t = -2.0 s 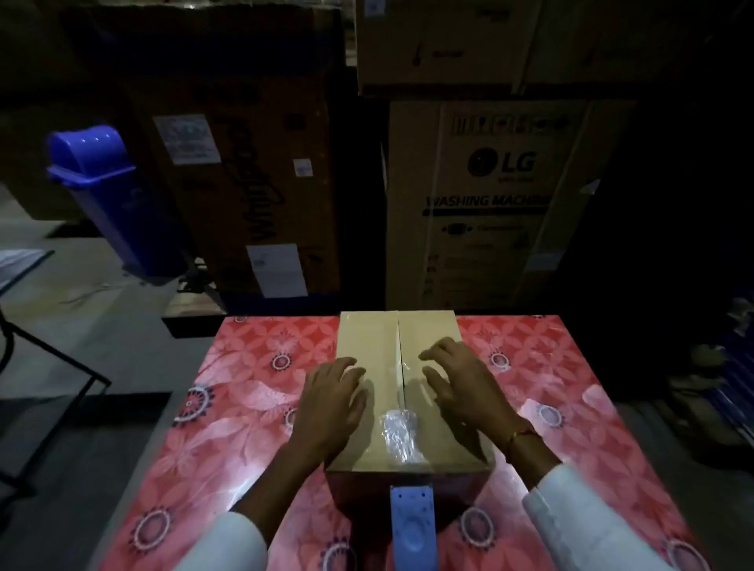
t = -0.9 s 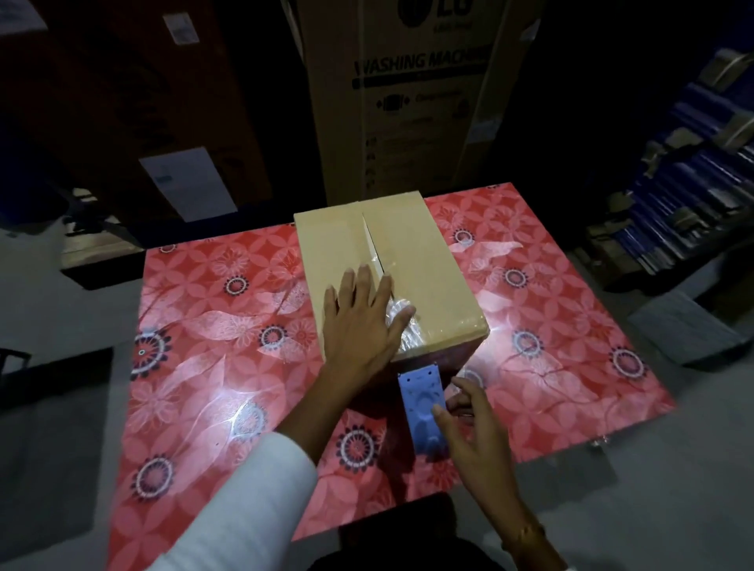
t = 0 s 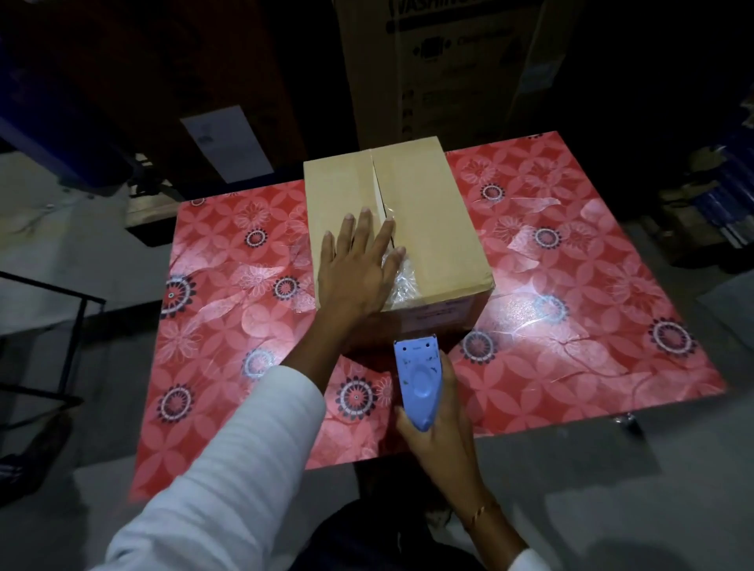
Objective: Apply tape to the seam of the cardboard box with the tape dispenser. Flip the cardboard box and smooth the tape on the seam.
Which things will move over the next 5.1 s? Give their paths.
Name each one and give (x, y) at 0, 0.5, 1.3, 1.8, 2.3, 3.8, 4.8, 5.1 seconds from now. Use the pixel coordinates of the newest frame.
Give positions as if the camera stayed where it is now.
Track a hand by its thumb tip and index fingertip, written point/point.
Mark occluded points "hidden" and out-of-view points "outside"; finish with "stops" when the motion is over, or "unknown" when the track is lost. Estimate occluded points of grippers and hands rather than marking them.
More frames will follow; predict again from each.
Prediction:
blue tape dispenser with clear tape roll: (419, 386) (417, 374) (424, 400) (422, 385) (420, 386) (504, 330) (509, 343) (509, 343)
left hand: (398, 248)/(386, 216) (395, 248)/(385, 217) (395, 248)/(385, 217) (393, 249)/(385, 217) (394, 249)/(385, 217) (358, 259)/(349, 236) (333, 231)/(299, 208) (326, 183)/(295, 175)
right hand: (403, 411)/(436, 347) (401, 404)/(429, 343) (402, 427)/(437, 366) (404, 405)/(429, 352) (397, 374)/(422, 355) (531, 318)/(517, 329) (424, 220)/(431, 193) (406, 155)/(435, 159)

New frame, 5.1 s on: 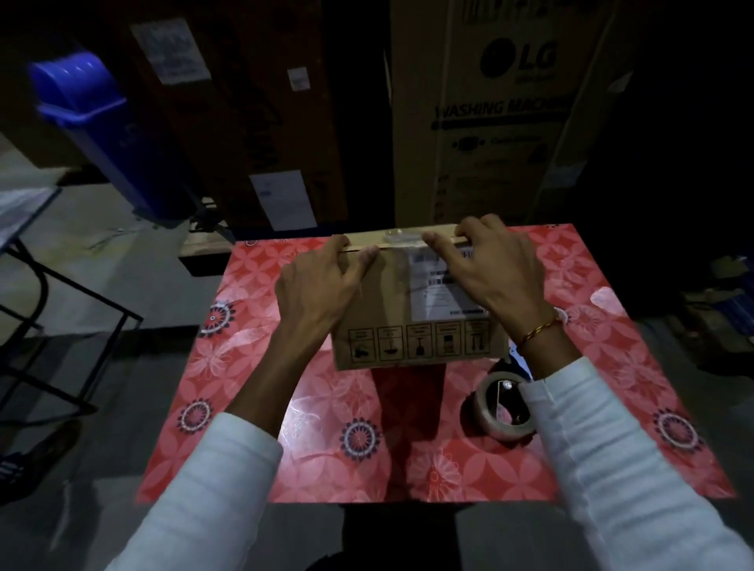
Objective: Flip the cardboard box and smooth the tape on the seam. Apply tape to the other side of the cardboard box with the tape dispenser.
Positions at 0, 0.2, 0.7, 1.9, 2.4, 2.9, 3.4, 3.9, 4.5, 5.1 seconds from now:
small brown cardboard box: (415, 297) (412, 290) (417, 275) (416, 279) (418, 283) (416, 286) (415, 289) (407, 291) stops
left hand: (368, 243)/(344, 234) (364, 230)/(344, 234) (382, 212)/(370, 217) (397, 229)/(376, 215) (413, 253)/(376, 221) (402, 254)/(376, 220) (394, 239)/(384, 228) (391, 277)/(319, 238) (378, 331)/(345, 293) (424, 318)/(427, 288)
right hand: (433, 231)/(456, 236) (414, 227)/(448, 228) (424, 217)/(439, 216) (416, 245)/(437, 213) (420, 227)/(438, 222) (414, 261)/(441, 222) (429, 238)/(440, 230) (443, 267)/(493, 230) (464, 320)/(480, 290) (522, 363)/(528, 337)

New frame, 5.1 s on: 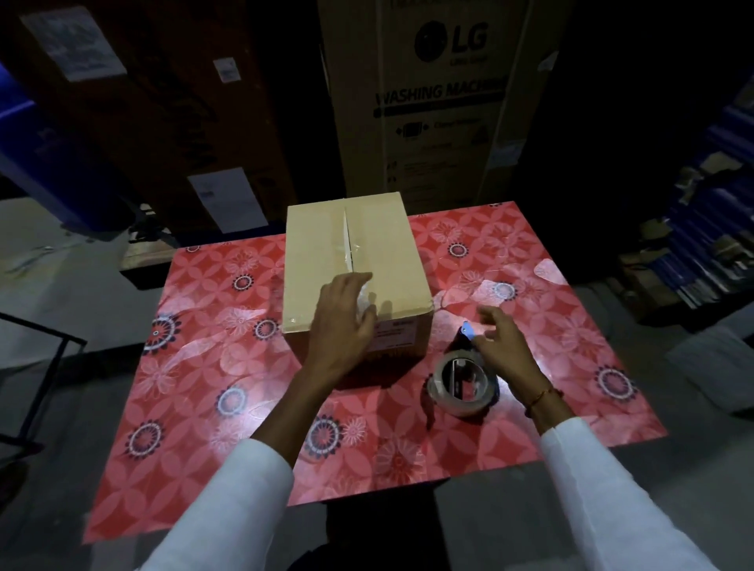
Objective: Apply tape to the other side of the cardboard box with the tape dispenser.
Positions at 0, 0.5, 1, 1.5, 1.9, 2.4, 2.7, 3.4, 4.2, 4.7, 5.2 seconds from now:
blue tape dispenser with clear tape roll: (463, 376) (463, 370) (458, 316) (323, 274) (299, 266) (341, 253) (344, 253) (346, 250) (357, 251) (352, 254) (344, 256)
left hand: (370, 307)/(370, 277) (385, 304)/(381, 294) (372, 285)/(381, 283) (333, 252)/(345, 250) (316, 253)/(331, 259) (337, 246)/(349, 259) (338, 235)/(347, 241) (340, 229)/(344, 235) (340, 234)/(343, 238) stops
right hand: (471, 339)/(475, 313) (474, 366)/(480, 372) (475, 321)/(464, 308) (365, 285)/(357, 271) (358, 282)/(349, 262) (350, 234)/(350, 235) (349, 229)/(351, 234) (348, 218)/(351, 223) (357, 231)/(357, 238) (357, 231)/(359, 237) (369, 221)/(361, 230)

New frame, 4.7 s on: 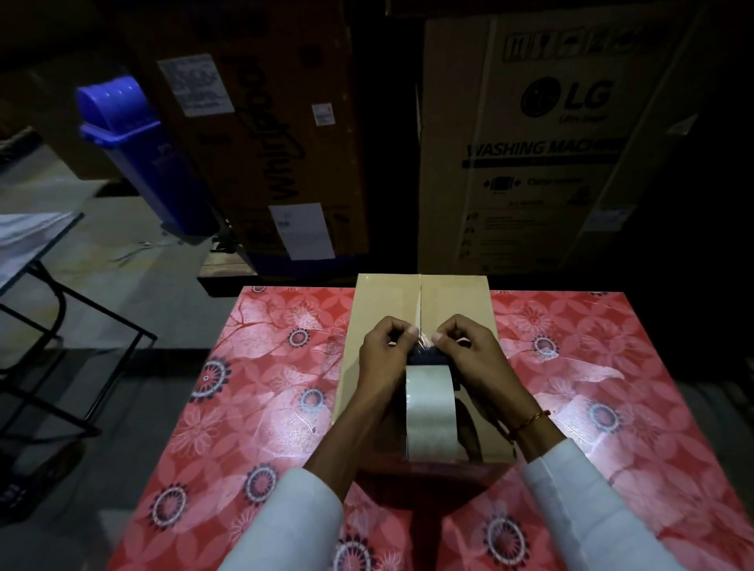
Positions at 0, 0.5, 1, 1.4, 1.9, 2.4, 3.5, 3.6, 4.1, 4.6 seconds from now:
right hand: (434, 332)/(435, 342) (450, 324)/(439, 332) (440, 335)/(434, 340) (437, 334)/(432, 340) (440, 343)/(434, 329) (445, 342)/(441, 343) (424, 346)/(426, 328) (417, 346)/(429, 329) (426, 328)/(429, 329) (436, 340)/(441, 340)

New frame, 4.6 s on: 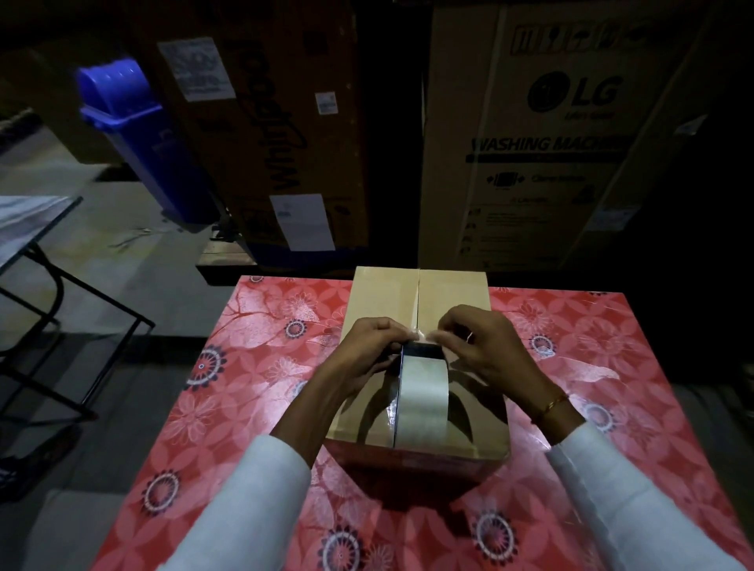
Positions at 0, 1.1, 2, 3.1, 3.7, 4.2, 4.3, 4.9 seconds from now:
left hand: (411, 335)/(413, 342) (413, 333)/(414, 338) (412, 337)/(412, 341) (406, 332)/(414, 342) (417, 339)/(419, 337) (412, 332)/(410, 327) (412, 335)/(410, 329) (409, 325)/(413, 337)
right hand: (432, 335)/(438, 335) (430, 316)/(428, 320) (436, 333)/(432, 335) (439, 332)/(435, 330) (438, 330)/(435, 330) stops

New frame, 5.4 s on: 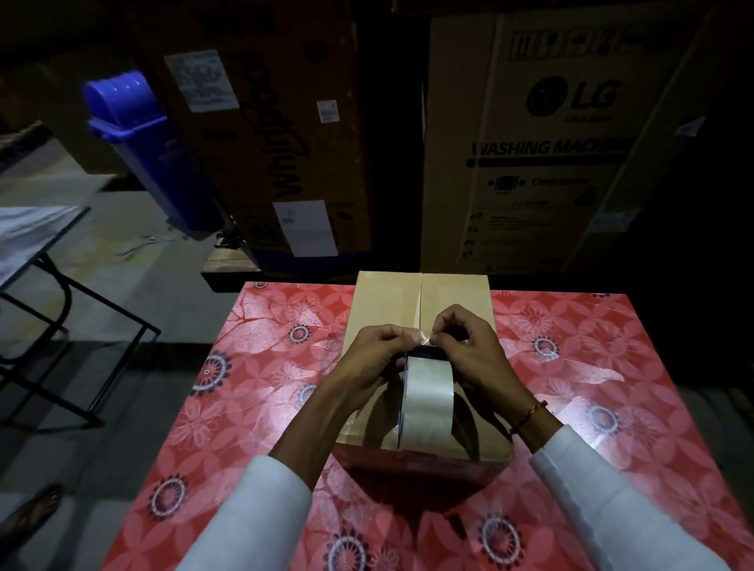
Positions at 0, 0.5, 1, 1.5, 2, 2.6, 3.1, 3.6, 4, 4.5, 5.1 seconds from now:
blue tape dispenser with clear tape roll: (426, 397) (427, 395) (427, 394) (427, 395) (429, 391) (432, 394) (432, 393) (428, 394) (431, 394) (421, 423) (523, 480)
left hand: (421, 340)/(425, 343) (415, 337)/(415, 337) (425, 321)/(419, 341) (422, 328)/(423, 340) (418, 323)/(420, 336) (421, 328)/(421, 339) (424, 334)/(423, 340) (415, 332)/(418, 338) (409, 325)/(412, 332) (395, 324)/(401, 325) (528, 434)/(533, 401)
right hand: (436, 334)/(434, 334) (444, 337)/(436, 341) (439, 330)/(435, 338) (442, 336)/(434, 338) (436, 318)/(429, 335) (426, 332)/(426, 339) (428, 334)/(428, 337) (448, 360)/(446, 337) (440, 386)/(431, 353) (433, 408)/(432, 369) (537, 467)/(542, 427)

